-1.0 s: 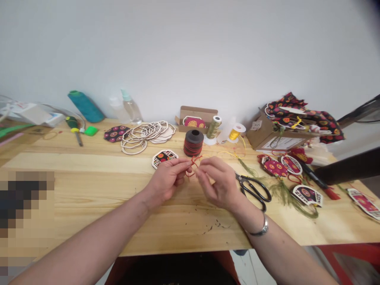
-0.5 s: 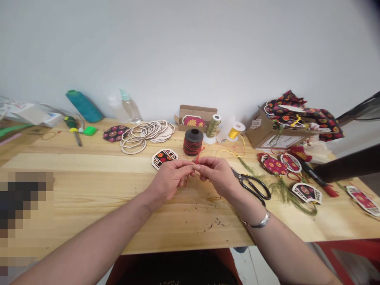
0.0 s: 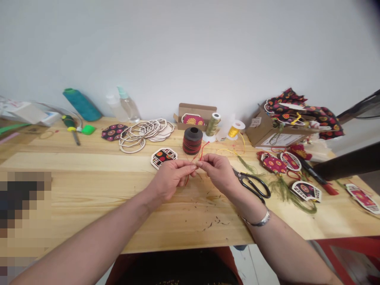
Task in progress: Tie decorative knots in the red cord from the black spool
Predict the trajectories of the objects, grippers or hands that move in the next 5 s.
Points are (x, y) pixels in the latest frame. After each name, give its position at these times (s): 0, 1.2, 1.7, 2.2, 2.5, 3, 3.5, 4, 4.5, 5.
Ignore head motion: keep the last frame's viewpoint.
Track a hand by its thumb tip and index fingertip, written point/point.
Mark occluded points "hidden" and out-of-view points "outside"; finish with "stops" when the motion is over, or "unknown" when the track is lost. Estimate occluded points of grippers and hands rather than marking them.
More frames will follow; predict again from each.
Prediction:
left hand: (198, 166)/(199, 168) (195, 164)/(197, 157) (198, 167)/(200, 167) (198, 170)/(200, 169) (196, 165)/(196, 166) (193, 160)/(193, 163) (192, 161)/(191, 163) (197, 165)/(197, 168) stops
right hand: (196, 161)/(200, 167) (197, 160)/(201, 168) (195, 162)/(200, 168) (193, 164)/(200, 170) (199, 160)/(196, 168) (195, 170)/(196, 173) (192, 173)/(194, 177) (193, 163)/(195, 165) (198, 160)/(200, 168) (197, 161)/(199, 168)

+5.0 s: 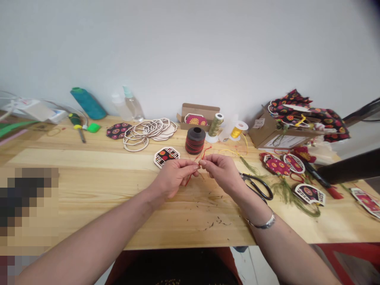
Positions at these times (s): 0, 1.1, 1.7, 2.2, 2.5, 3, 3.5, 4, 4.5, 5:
left hand: (201, 166)/(201, 168) (204, 174)/(204, 176) (195, 163)/(194, 156) (201, 167)/(201, 165) (201, 167)/(201, 168) (201, 169)/(202, 168) (196, 161)/(196, 162) (194, 160)/(192, 163) (198, 163)/(198, 164) (200, 165)/(200, 168)
right hand: (199, 161)/(201, 168) (203, 157)/(204, 164) (201, 160)/(204, 166) (201, 162)/(202, 168) (200, 163)/(202, 169) (198, 163)/(202, 170) (202, 162)/(202, 168) (196, 178)/(193, 181) (196, 162)/(193, 165) (200, 161)/(200, 167)

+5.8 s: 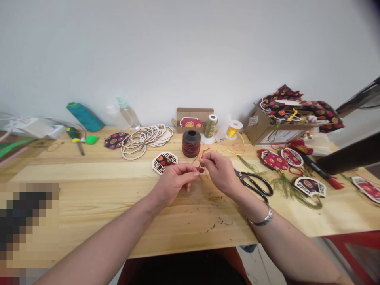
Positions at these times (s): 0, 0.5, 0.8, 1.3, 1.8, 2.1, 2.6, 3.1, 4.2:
left hand: (200, 173)/(199, 174) (201, 176)/(203, 177) (189, 164)/(188, 163) (200, 170)/(200, 162) (197, 169)/(199, 168) (197, 170)/(199, 170) (192, 162)/(193, 164) (192, 163)/(192, 166) (196, 166)/(196, 171)
right hand: (202, 159)/(202, 166) (198, 160)/(200, 168) (198, 160)/(202, 168) (197, 164)/(198, 170) (196, 165)/(199, 170) (194, 165)/(197, 170) (198, 165)/(201, 170) (194, 179)/(192, 183) (194, 163)/(197, 168)

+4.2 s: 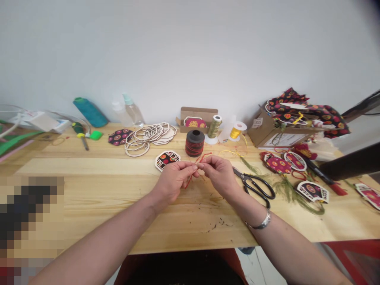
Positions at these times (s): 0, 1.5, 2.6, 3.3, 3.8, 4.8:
left hand: (199, 166)/(200, 171) (202, 174)/(206, 178) (203, 170)/(205, 165) (201, 169)/(202, 169) (196, 163)/(196, 165) (196, 162)/(196, 162)

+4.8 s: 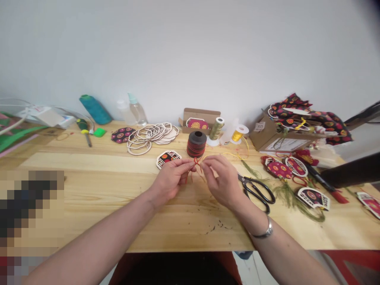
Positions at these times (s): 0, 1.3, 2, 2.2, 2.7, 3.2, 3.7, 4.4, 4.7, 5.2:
red cord knotted with a yellow strand: (196, 163) (201, 166) (203, 167) (203, 167) (202, 168) (202, 166) (202, 167) (196, 166) stops
left hand: (197, 163)/(197, 163) (201, 166)/(200, 169) (204, 177)/(208, 178) (203, 176)/(207, 180) (197, 165)/(198, 159) (203, 170)/(206, 168) (203, 171)/(205, 171) (197, 163)/(197, 165) stops
right hand: (202, 167)/(199, 169) (206, 161)/(207, 167) (204, 158)/(206, 166) (203, 159)/(205, 167) (202, 162)/(205, 169) (200, 164)/(203, 170) (198, 166)/(204, 171) (203, 166)/(203, 171) (199, 176)/(197, 178) (204, 160)/(200, 167)

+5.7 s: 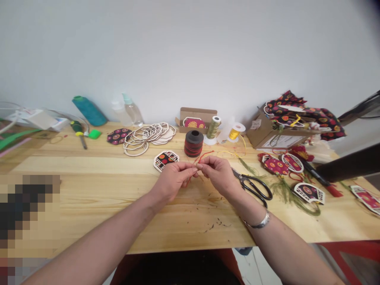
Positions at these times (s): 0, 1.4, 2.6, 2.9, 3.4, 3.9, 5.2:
left hand: (199, 168)/(200, 170) (199, 168)/(198, 171) (198, 176)/(203, 177) (191, 166)/(193, 160) (201, 171)/(204, 169) (198, 170)/(200, 173) (194, 163)/(194, 168)
right hand: (196, 164)/(199, 168) (203, 161)/(203, 165) (200, 161)/(202, 166) (200, 162)/(202, 167) (198, 165)/(198, 169) (197, 166)/(198, 170) (195, 178)/(194, 179)

